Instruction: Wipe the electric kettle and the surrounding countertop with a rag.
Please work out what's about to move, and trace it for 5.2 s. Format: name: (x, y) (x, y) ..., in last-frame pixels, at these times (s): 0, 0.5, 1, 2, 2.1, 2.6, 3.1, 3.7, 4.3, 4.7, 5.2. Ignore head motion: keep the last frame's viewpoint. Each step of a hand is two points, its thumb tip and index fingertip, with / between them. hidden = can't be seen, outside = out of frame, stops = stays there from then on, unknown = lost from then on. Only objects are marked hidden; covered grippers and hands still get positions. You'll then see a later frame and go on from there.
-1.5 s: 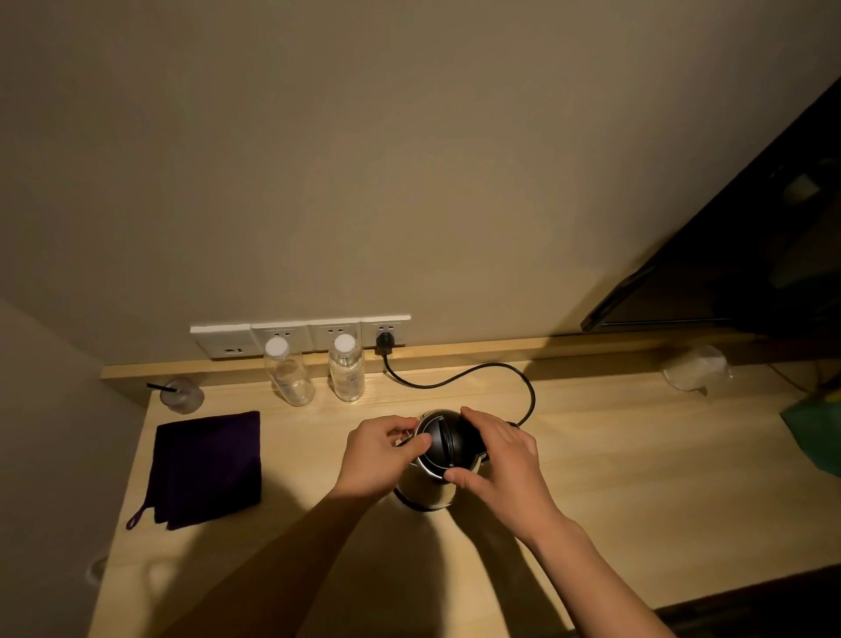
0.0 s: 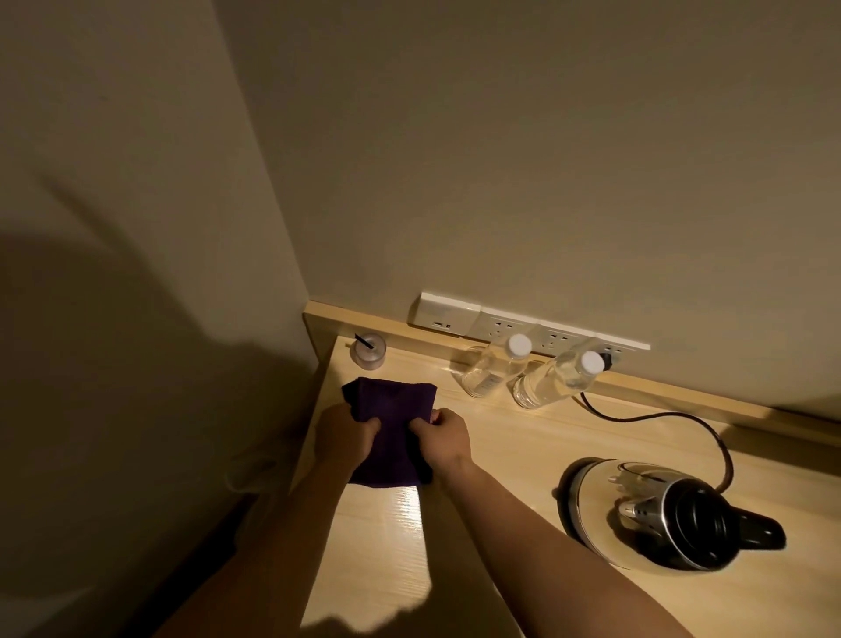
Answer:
purple rag: (392, 431) (553, 477) (709, 454) (642, 461) (647, 468) (663, 459) (659, 458) (637, 472) (624, 509) (640, 577) (626, 552)
steel electric kettle with black lid: (664, 517) (664, 517) (643, 516) (644, 523) (645, 523) (641, 521) (638, 520) (640, 510) (648, 513) (650, 505) (645, 503)
left hand: (378, 420)/(363, 420) (522, 455)/(539, 447) (717, 445)/(702, 441) (640, 473)/(638, 484) (642, 478)/(649, 490) (666, 466)/(677, 485) (670, 459)/(667, 479) (634, 453)/(642, 466) (623, 490)/(622, 491) (663, 576)/(673, 571) (621, 522)/(637, 522)
right hand: (413, 424)/(420, 428) (593, 462)/(598, 454) (707, 558)/(721, 498) (704, 550)/(716, 497) (701, 552)/(715, 498) (685, 550)/(722, 503) (675, 546)/(714, 502) (664, 538)/(698, 512) (661, 538)/(704, 522) (662, 540)/(701, 521) (660, 539)/(698, 517)

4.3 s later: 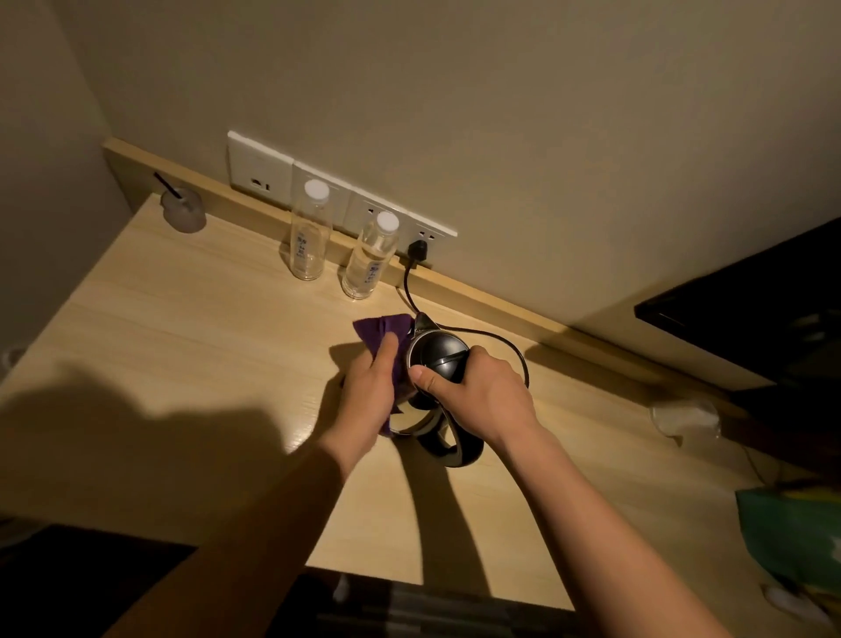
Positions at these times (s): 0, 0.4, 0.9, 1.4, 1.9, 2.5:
purple rag: (385, 345) (382, 394) (372, 368) (374, 325) (262, 319) (180, 298)
left hand: (392, 333)/(403, 349) (412, 408)/(424, 407) (385, 361)/(399, 362) (356, 291)/(377, 302) (232, 312)/(261, 276) (154, 287)/(146, 258)
right hand: (410, 367)/(460, 368) (410, 368)/(459, 369) (410, 370)/(459, 368) (421, 385)/(457, 352) (341, 284)/(361, 278) (223, 299)/(239, 298)

